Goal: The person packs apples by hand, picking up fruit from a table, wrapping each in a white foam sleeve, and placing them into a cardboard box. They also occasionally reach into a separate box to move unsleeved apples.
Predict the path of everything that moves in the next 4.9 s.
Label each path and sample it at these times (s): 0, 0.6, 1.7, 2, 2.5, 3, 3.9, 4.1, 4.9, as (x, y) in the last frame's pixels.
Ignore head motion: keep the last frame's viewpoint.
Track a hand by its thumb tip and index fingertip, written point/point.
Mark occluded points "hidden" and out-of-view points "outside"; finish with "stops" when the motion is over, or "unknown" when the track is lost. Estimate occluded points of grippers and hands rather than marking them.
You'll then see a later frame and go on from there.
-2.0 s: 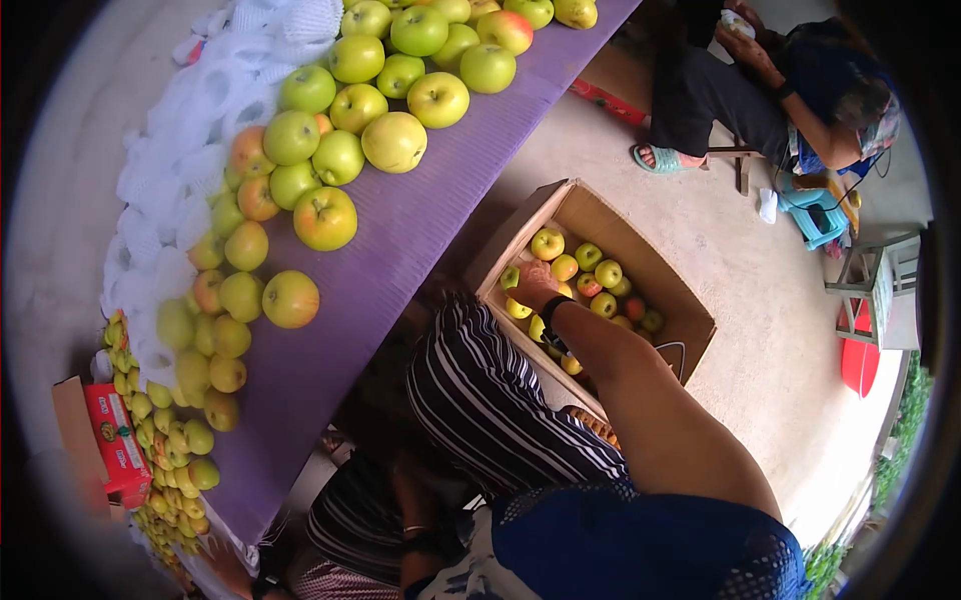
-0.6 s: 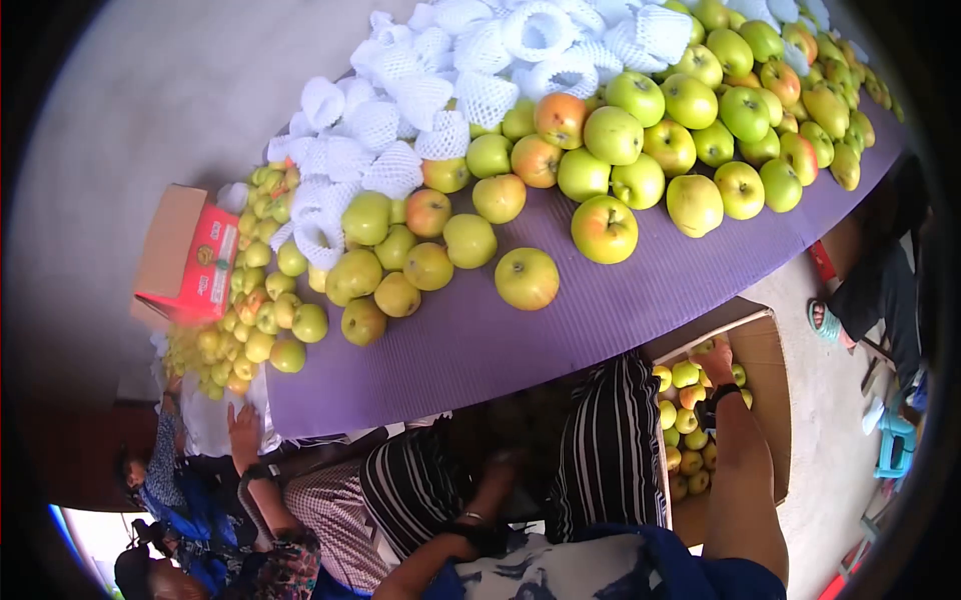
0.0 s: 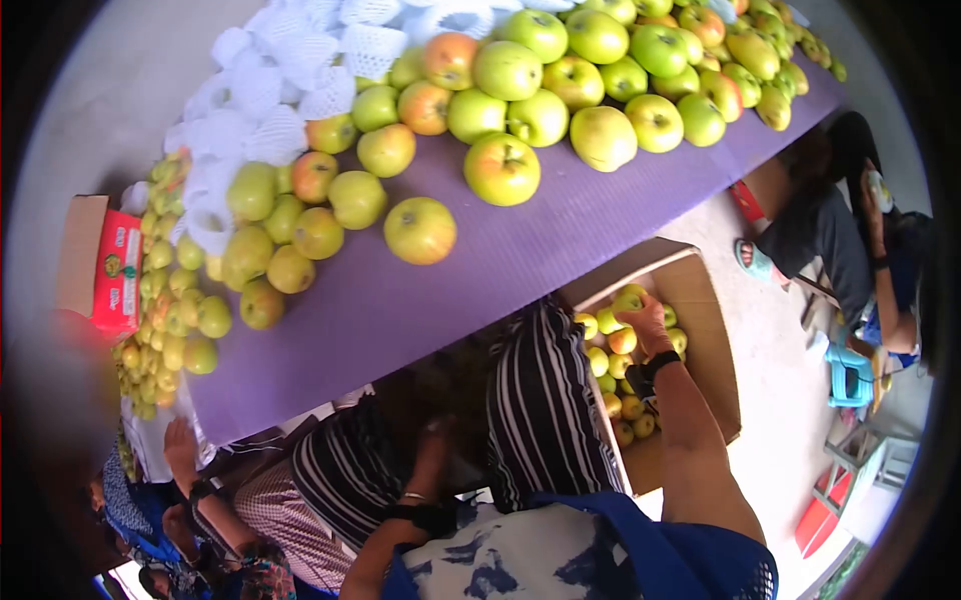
large yellow-green apple: (629, 301) (653, 380) (154, 328) (177, 301) hidden hidden (182, 283) stops
small green apple: hidden (646, 383) (187, 318) hidden hidden hidden (185, 381) stops
left hand: (451, 417)/(456, 422) (453, 417)/(456, 428) (417, 445)/(431, 455) (100, 342)/(101, 349) (418, 443)/(430, 448) (388, 421)/(398, 425) (204, 377)/(206, 377) (249, 367)/(253, 370) (442, 434)/(447, 420)
right hand: (617, 314)/(628, 300) (642, 410)/(655, 370) (141, 372)/(143, 318) (163, 328)/(167, 295) (176, 352)/(148, 350) (172, 407)/(168, 383) (196, 423)/(181, 414) (237, 475)/(223, 458) (645, 404)/(654, 382)

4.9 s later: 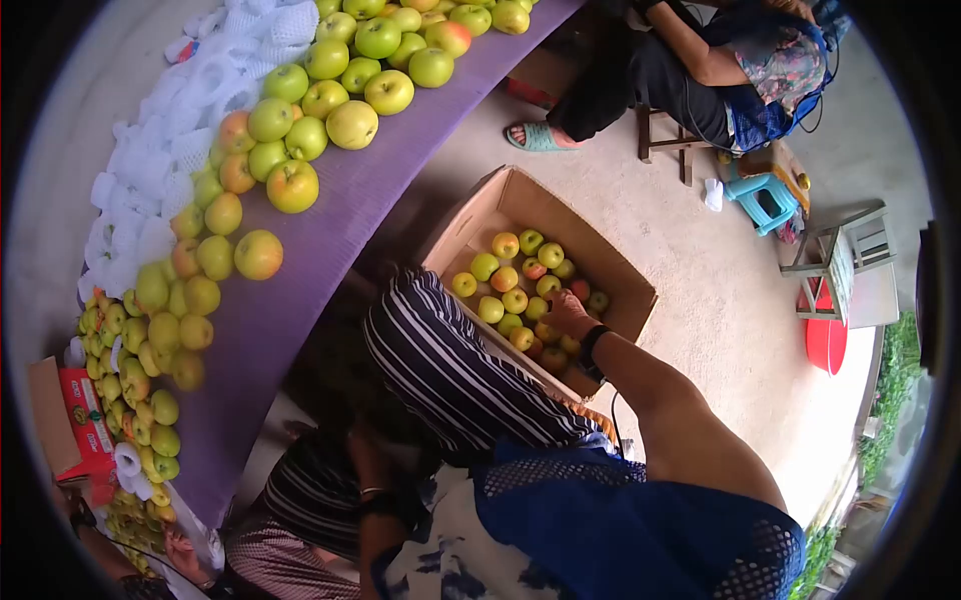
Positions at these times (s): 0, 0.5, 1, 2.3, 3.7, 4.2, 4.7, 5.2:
red-orange apple: hidden hidden hidden (212, 426) hidden hidden (122, 415) (122, 415)
green apple: hidden (481, 267) (481, 267) (162, 417) (117, 424) (110, 412) (110, 412) hidden
left hand: (366, 420)/(367, 408) (366, 423)/(377, 418) (373, 414)/(385, 412) (359, 401)/(373, 409) (353, 401)/(366, 401) (351, 404)/(364, 403) (346, 402)/(358, 404) (358, 404)/(363, 408)
right hand: (542, 320)/(542, 298) (490, 287)/(484, 253) (488, 285)/(485, 249) (168, 443)/(162, 415) (117, 433)/(107, 419) (116, 432)/(110, 412) (129, 452)/(129, 447) (541, 270)/(544, 265)

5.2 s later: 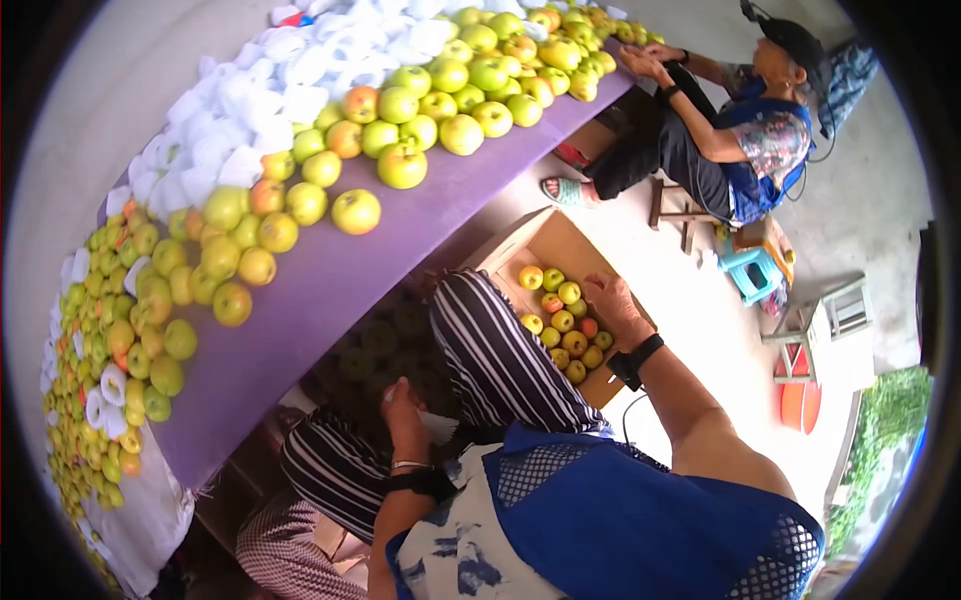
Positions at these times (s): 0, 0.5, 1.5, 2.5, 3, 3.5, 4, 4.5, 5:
yellow blushed apple: (530, 277) (530, 277) (530, 277) (515, 280) (521, 288) (522, 296) (557, 277) (368, 253) (207, 346)
yellow-green apple: hidden hidden hidden hidden hidden (524, 321) (571, 303) (412, 303) (239, 370)
left hand: (402, 378)/(406, 384) (403, 385)/(414, 382) (399, 385)/(409, 384) (400, 399)/(411, 401) (406, 389)/(414, 390) (404, 404)/(409, 404) (419, 379)/(424, 384) (413, 370)/(421, 382) (393, 377)/(405, 387)
right hand: (585, 283)/(585, 281) (567, 308)/(584, 299) (534, 289)/(547, 283) (518, 289)/(523, 259) (519, 289)/(523, 271) (517, 296)/(531, 279) (568, 286)/(559, 278) (354, 281)/(326, 263) (190, 378)/(183, 342)

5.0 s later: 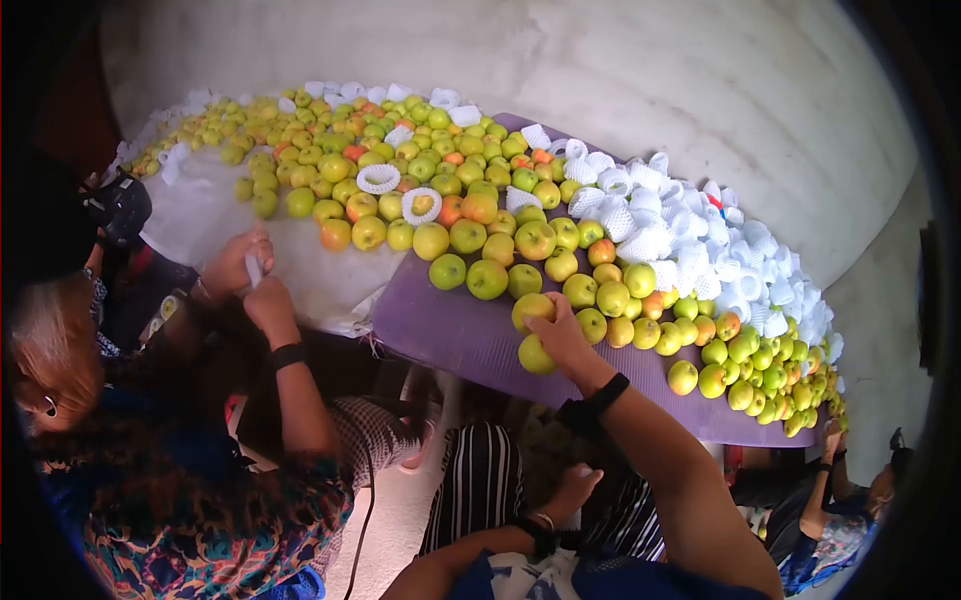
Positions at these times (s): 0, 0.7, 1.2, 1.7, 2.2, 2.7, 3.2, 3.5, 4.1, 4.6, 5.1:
yellow blushed apple: (533, 312) (551, 301) (590, 327) stops
yellow-green apple: (538, 354) (538, 332) stops
pale yellow apple: hidden hidden hidden hidden hidden (615, 525) (687, 512) (695, 458) (645, 376) (658, 365) (660, 365)
yellow-green apple: hidden hidden hidden hidden hidden hidden hidden (706, 442) (669, 367) (680, 363) (686, 379)
yellow apple with orange patch: (682, 376) (682, 376) (682, 376) (682, 376) (682, 376) (682, 376) (682, 376) (682, 376) (682, 376) (699, 358) (696, 357)
left hand: (601, 471)/(593, 482) (608, 472)/(602, 479) (593, 472)/(588, 479) (580, 483)/(578, 484) (550, 478)/(551, 486) (564, 482)/(559, 484) (573, 480)/(568, 487) (590, 479)/(584, 487) stops
right hand: (529, 317)/(545, 295) (546, 308)/(568, 281) (701, 424)/(702, 416) (642, 548)/(649, 544) (620, 535)/(634, 518) (617, 532)/(628, 520) (690, 520)/(687, 505) (700, 481)/(716, 438) (640, 400)/(666, 365) (656, 389)/(686, 355) (722, 482)/(725, 478)

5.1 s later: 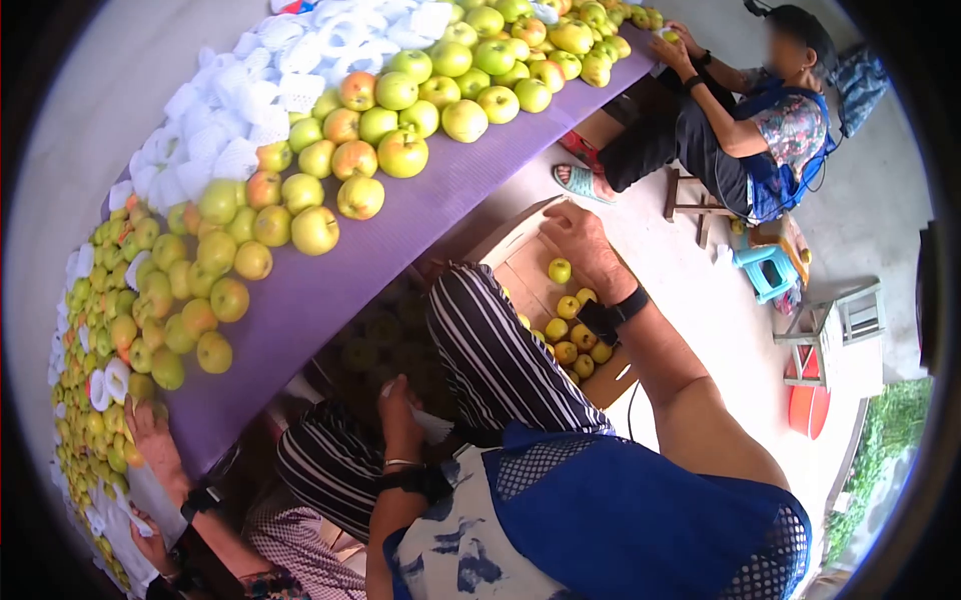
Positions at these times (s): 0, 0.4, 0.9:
right hand: (546, 226)/(548, 215) (581, 334)/(584, 313) (565, 328)/(555, 306)

